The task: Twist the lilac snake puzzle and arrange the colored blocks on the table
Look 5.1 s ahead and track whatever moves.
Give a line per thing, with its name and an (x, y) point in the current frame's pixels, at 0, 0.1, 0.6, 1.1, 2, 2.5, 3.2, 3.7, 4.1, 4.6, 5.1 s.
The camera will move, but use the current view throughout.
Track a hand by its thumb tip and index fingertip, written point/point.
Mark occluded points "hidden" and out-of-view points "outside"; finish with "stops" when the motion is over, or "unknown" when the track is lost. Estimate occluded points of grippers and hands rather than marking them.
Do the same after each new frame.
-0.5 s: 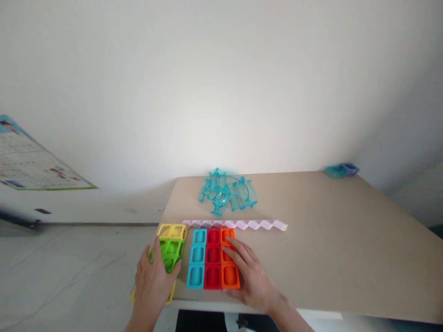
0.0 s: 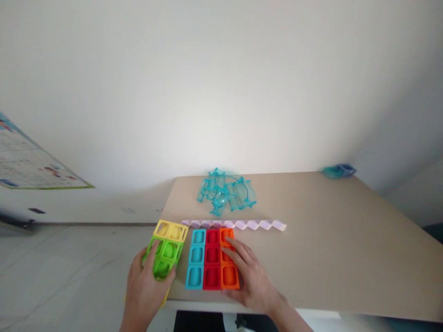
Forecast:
green and yellow block cluster: (163, 259) (163, 259) (200, 269) (207, 281) (174, 287) (161, 281) (166, 271) (159, 272) stops
yellow and green two-block piece: (174, 241) (175, 241) (213, 253) (218, 260) (249, 242) (251, 235) (248, 236) (253, 237) stops
yellow and green two-block piece: hidden hidden hidden hidden (171, 248) (155, 249) (165, 241) stops
left hand: (167, 262)/(157, 241) (168, 263)/(157, 242) (199, 279)/(191, 247) (210, 299)/(202, 244) (177, 279)/(164, 246) (167, 265)/(158, 247) (169, 259)/(166, 238) (222, 253)/(235, 239) (230, 247)/(238, 232) (231, 252)/(242, 239) (242, 248)/(244, 241)
right hand: (225, 292)/(222, 250) (225, 293)/(223, 250) (216, 263)/(215, 240) (220, 260)/(213, 248) (246, 232)/(238, 237) (251, 231)/(249, 221) (259, 233)/(257, 228) (195, 301)/(191, 266) (201, 288)/(194, 268) (202, 297)/(192, 276) (209, 293)/(194, 284)

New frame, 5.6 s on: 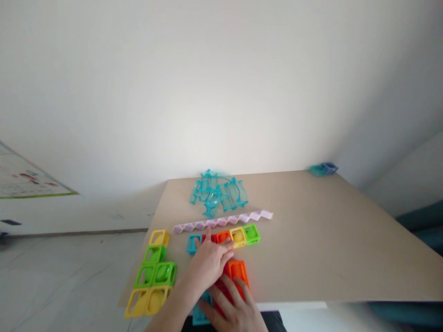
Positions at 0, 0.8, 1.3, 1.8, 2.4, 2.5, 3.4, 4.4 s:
green and yellow block cluster: (152, 281) (152, 281) (152, 281) (158, 278) (176, 310) (176, 306) (174, 289) (196, 317)
yellow and green two-block piece: (157, 246) (157, 246) (157, 246) (158, 248) (191, 285) (190, 282) (203, 260) (203, 260)
blue, red and orange block slab: (221, 288) (245, 268) stops
left hand: (232, 251)/(238, 242) (213, 251)/(224, 240) (202, 264)/(211, 255) (164, 269)/(149, 246) (173, 318)/(190, 272) (174, 310)/(186, 268) (176, 299)/(186, 281) (190, 301)/(194, 286)
right hand: (210, 312)/(198, 301) (249, 298)/(224, 278) (250, 293)/(224, 273) (248, 292)/(225, 275) (191, 298)/(183, 272) (192, 281)/(186, 269) (226, 274)/(231, 238) outside/(191, 308)

